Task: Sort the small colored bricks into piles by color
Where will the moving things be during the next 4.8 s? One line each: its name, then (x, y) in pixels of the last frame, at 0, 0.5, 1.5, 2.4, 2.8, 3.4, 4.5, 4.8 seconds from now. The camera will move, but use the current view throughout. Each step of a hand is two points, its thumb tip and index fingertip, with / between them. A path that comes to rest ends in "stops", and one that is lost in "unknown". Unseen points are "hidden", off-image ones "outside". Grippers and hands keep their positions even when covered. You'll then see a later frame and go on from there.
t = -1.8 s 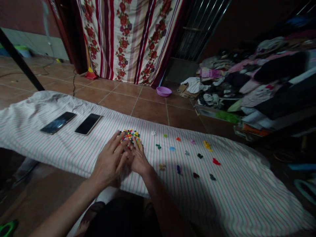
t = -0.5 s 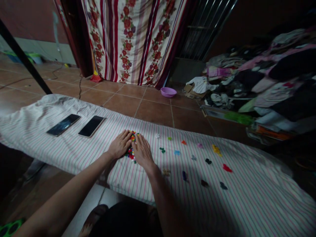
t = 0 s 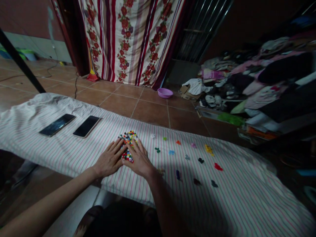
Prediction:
pile of mixed colored bricks: (129, 145) (129, 138) (127, 137) (129, 139) (126, 148) (125, 146) (126, 144) (125, 144)
left hand: (123, 159)/(127, 146) (125, 149)/(129, 140) (123, 155)/(128, 145) (126, 149)/(131, 139) (135, 136)/(136, 130) (121, 144)/(127, 137) (124, 162)/(127, 150) (124, 171)/(131, 158)
right hand: (123, 160)/(127, 143) (128, 152)/(130, 142) (126, 152)/(128, 142) (130, 146)/(133, 138) (133, 144)/(136, 137) (128, 145)/(130, 137) (129, 155)/(130, 144) (136, 153)/(130, 148)

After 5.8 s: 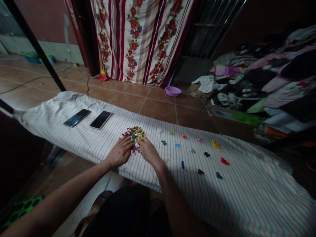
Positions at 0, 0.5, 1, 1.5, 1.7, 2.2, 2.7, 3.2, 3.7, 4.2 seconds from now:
small light blue brick: hidden hidden hidden hidden hidden hidden hidden (141, 133) (141, 137) (177, 144)
left hand: (130, 151)/(135, 144) (130, 147)/(131, 139) (130, 147)/(134, 139) (130, 147)/(133, 137) stops
right hand: (142, 145)/(135, 142) (142, 145)/(134, 138) (140, 145)/(134, 138) (137, 143)/(131, 137) (138, 141)/(132, 136) (135, 139)/(130, 133) (145, 134)/(143, 131) (141, 133)/(140, 133) (143, 137)/(141, 136) (179, 146)/(176, 142)

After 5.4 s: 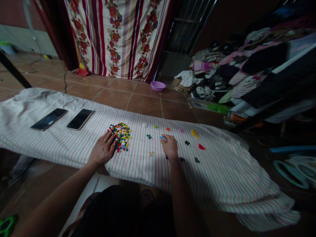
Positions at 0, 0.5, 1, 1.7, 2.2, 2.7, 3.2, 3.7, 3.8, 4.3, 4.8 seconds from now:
small dark green brick: hidden hidden (126, 148) (127, 148) (143, 139) (151, 134) (149, 136) (148, 136) (148, 135) (148, 135) hidden
right hand: (162, 139)/(160, 136) (152, 138)/(149, 136) (126, 149)/(127, 148) (129, 150)/(126, 150) (146, 142)/(142, 140) (154, 136)/(149, 134) (153, 139)/(146, 134) (151, 138)/(147, 133) (151, 138)/(146, 133) (150, 137)/(147, 134) (133, 138)/(130, 136)

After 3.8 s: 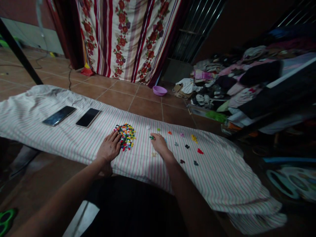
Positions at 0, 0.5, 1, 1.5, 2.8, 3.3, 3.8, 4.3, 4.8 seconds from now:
small yellow brick: hidden hidden (135, 138) (135, 137) (159, 137) (177, 140) (197, 142) (200, 143) hidden
right hand: (154, 140)/(150, 136) (154, 139)/(150, 136) (138, 139)/(135, 137) (137, 139)/(135, 138) (161, 140)/(157, 138) (178, 142)/(176, 138) (198, 144)/(196, 141) (201, 144)/(198, 141) unknown

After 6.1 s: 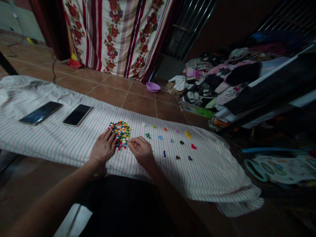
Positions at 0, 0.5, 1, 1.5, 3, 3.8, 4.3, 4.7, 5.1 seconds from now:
small dark green brick: hidden hidden hidden (127, 143) (130, 140) (150, 138) (148, 135) stops

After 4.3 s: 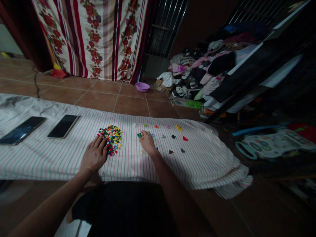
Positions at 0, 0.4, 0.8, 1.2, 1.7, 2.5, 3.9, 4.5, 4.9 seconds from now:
small lime green brick: hidden hidden hidden hidden (121, 137) (124, 138) (147, 126) stops
right hand: (143, 138)/(140, 134) (141, 138)/(138, 134) (141, 136)/(138, 133) (127, 139)/(122, 138) (123, 140)/(120, 138) (126, 139)/(123, 138) (150, 127)/(147, 127) (148, 126)/(146, 126) (134, 129)/(130, 129)

